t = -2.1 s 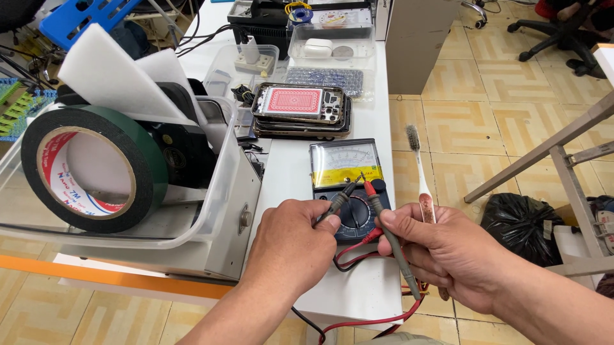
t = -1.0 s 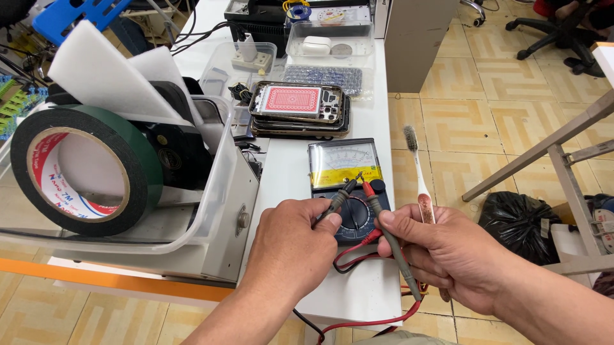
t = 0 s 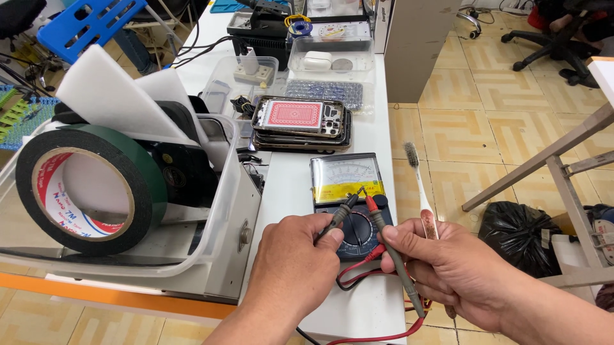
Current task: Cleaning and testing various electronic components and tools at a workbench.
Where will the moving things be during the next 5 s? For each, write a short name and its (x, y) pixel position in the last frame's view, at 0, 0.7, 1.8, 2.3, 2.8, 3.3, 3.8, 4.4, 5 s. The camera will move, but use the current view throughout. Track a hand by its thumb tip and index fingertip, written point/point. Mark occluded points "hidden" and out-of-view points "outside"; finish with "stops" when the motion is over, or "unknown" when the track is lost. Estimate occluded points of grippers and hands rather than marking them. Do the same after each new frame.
white toothbrush with brown handle: (427, 218) (430, 213) (413, 183) (402, 165) (403, 169) (395, 170) (363, 177) (391, 187) (354, 157)
red-tipped multimeter probe: (390, 245) (394, 241) (385, 223) (379, 211) (380, 214) (372, 222) (337, 230) (365, 236) (309, 185)
black-tipped multimeter probe: (335, 222) (338, 218) (326, 205) (318, 193) (319, 198) (313, 205) (292, 218) (311, 222) (294, 203)
left hand: (342, 229)/(339, 234) (342, 223)/(338, 216) (324, 197)/(321, 197) (316, 184)/(319, 178) (315, 191)/(318, 184) (316, 190)/(313, 199) (298, 205)/(298, 206) (310, 213)/(313, 214) (320, 195)/(321, 199)
right hand: (394, 231)/(398, 256) (394, 218)/(402, 247) (382, 193)/(383, 208) (371, 179)/(376, 192) (373, 184)/(377, 195) (366, 184)/(366, 201) (330, 193)/(337, 211) (356, 200)/(362, 214) (321, 181)/(330, 190)

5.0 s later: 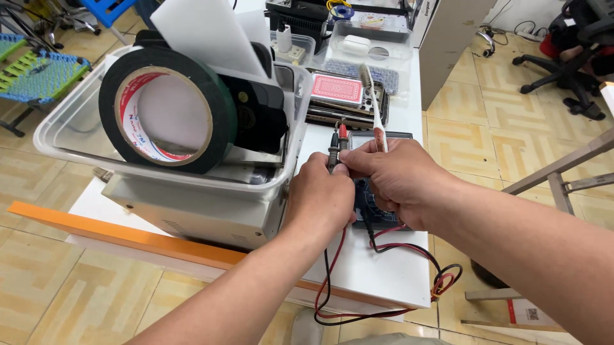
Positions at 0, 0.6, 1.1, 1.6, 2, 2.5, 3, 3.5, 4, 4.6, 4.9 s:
white toothbrush with brown handle: (379, 135) (387, 157) (402, 163) (409, 127) (402, 154) (410, 155) (401, 124) (406, 121) (423, 156) (429, 160) (405, 159)
red-tipped multimeter probe: (343, 147) hidden hidden (327, 154) (307, 137) (315, 139) (324, 136) stops
black-tipped multimeter probe: (332, 157) hidden hidden (320, 155) (327, 150) (335, 143) stops
left hand: (342, 166)/(340, 172) (354, 186)/(362, 194) (355, 184)/(362, 193) (326, 173)/(326, 173) (311, 184)/(293, 148) (311, 177)/(298, 138) (345, 161)/(322, 148) (368, 178)/(325, 143) (369, 194)/(340, 139) (375, 196)/(344, 139) (377, 194)/(346, 140)
right hand: (344, 154)/(351, 164) (386, 156)/(393, 166) (404, 162)/(401, 167) (417, 129)/(419, 130) (413, 153)/(418, 156) (422, 154)/(429, 157) (407, 124)/(412, 130) (408, 120)/(420, 126) (432, 157)/(439, 162) (433, 161)/(440, 166) (410, 157)/(421, 161)

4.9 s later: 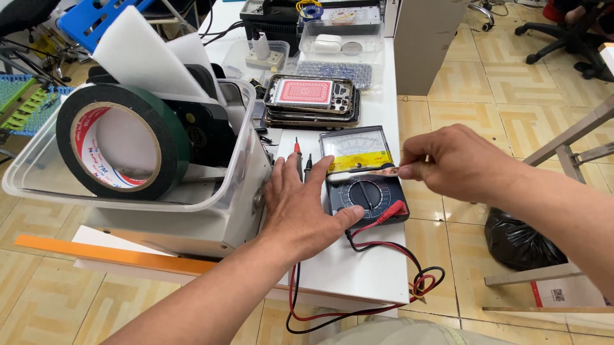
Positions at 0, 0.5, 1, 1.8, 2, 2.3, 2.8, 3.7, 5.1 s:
white toothbrush with brown handle: (391, 172) (398, 188) (397, 177) (409, 183) (416, 190) (421, 196) (440, 186) (441, 169) (419, 166)
left hand: (360, 215)/(325, 158) (360, 218)/(324, 156) (362, 218)/(324, 155) (365, 225)/(327, 157) (365, 227)/(327, 157) (366, 227)/(328, 158) (363, 227)/(326, 158) (366, 226)/(328, 159) (360, 215)/(324, 151)
right hand: (396, 171)/(409, 173) (401, 191)/(414, 186) (399, 179)/(411, 177) (417, 184)/(429, 190) (425, 190)/(437, 195) (431, 199)/(446, 202) (444, 186)/(454, 190) (444, 168)/(449, 169) (420, 165)/(421, 165)

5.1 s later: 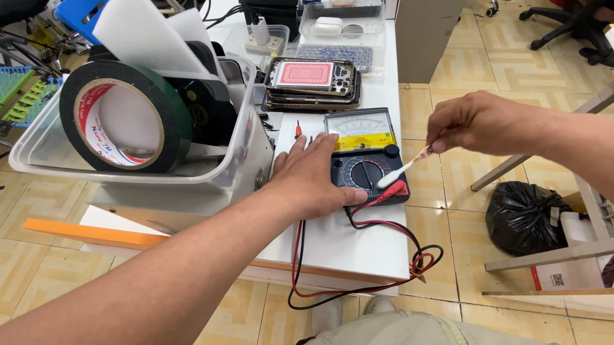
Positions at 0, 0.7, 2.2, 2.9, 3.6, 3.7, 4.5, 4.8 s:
white toothbrush with brown handle: (426, 152) (435, 150) (430, 170) (460, 173) (432, 164) (453, 163) (463, 174) (460, 162)
left hand: (364, 200)/(329, 135) (340, 155)/(327, 125) (332, 162)/(329, 133) (342, 160)/(341, 134) (339, 161)/(341, 132) (339, 163)/(342, 134) (345, 159)/(344, 131) (346, 160)/(344, 130)
right hand: (427, 152)/(428, 152) (440, 147)/(445, 146) (437, 169)/(434, 170) (465, 173)/(476, 177) (436, 166)/(452, 164) (459, 163)/(472, 164) (468, 175)/(480, 178) (466, 163)/(476, 168)

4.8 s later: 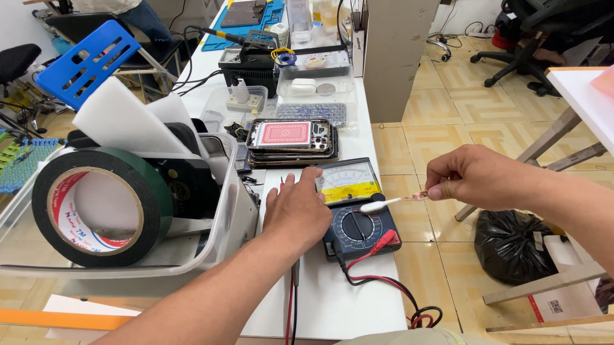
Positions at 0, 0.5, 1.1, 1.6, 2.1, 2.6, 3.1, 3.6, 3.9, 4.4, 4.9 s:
white toothbrush with brown handle: (419, 196) (429, 175) (352, 217) (381, 236) (143, 324) (144, 292) (34, 298) (1, 323) outside (8, 296) (6, 281)
left hand: (319, 199)/(316, 172) (306, 195)/(299, 166) (279, 227)/(268, 191) (232, 342)/(234, 281) outside outside/(2, 283) (19, 264)/(37, 282) (58, 242)/(68, 252) (54, 241)/(64, 250) (51, 241)/(64, 253) (74, 227)/(89, 235)
right hand: (424, 196)/(433, 199) (431, 172)/(428, 190) (355, 210)/(343, 219) (389, 236)/(368, 250) (149, 334)/(160, 329) (141, 304)/(157, 298) (21, 314)/(45, 311) outside outside outside outside

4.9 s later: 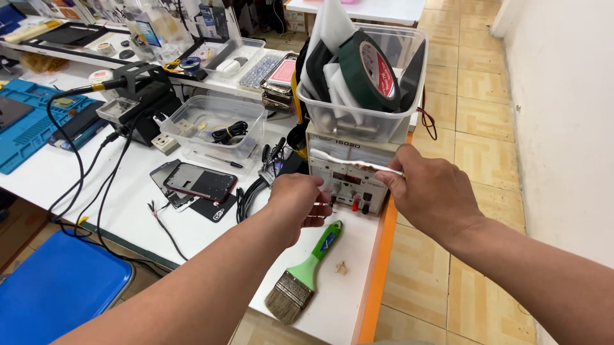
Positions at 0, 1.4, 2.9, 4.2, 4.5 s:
white toothbrush with brown handle: (377, 169) (445, 180) (293, 238) (290, 231) (304, 232)
black smartphone: (292, 166) (287, 164) (239, 139) (171, 126) (171, 126)
left hand: (313, 183)/(321, 181) (282, 188)/(290, 193) (212, 159)/(222, 170) (236, 173)/(243, 172) (254, 198)/(252, 191)
right hand: (379, 174)/(398, 172) (454, 190)/(472, 209) (296, 239)/(312, 251) (295, 233)/(310, 245) (308, 236)/(323, 249)

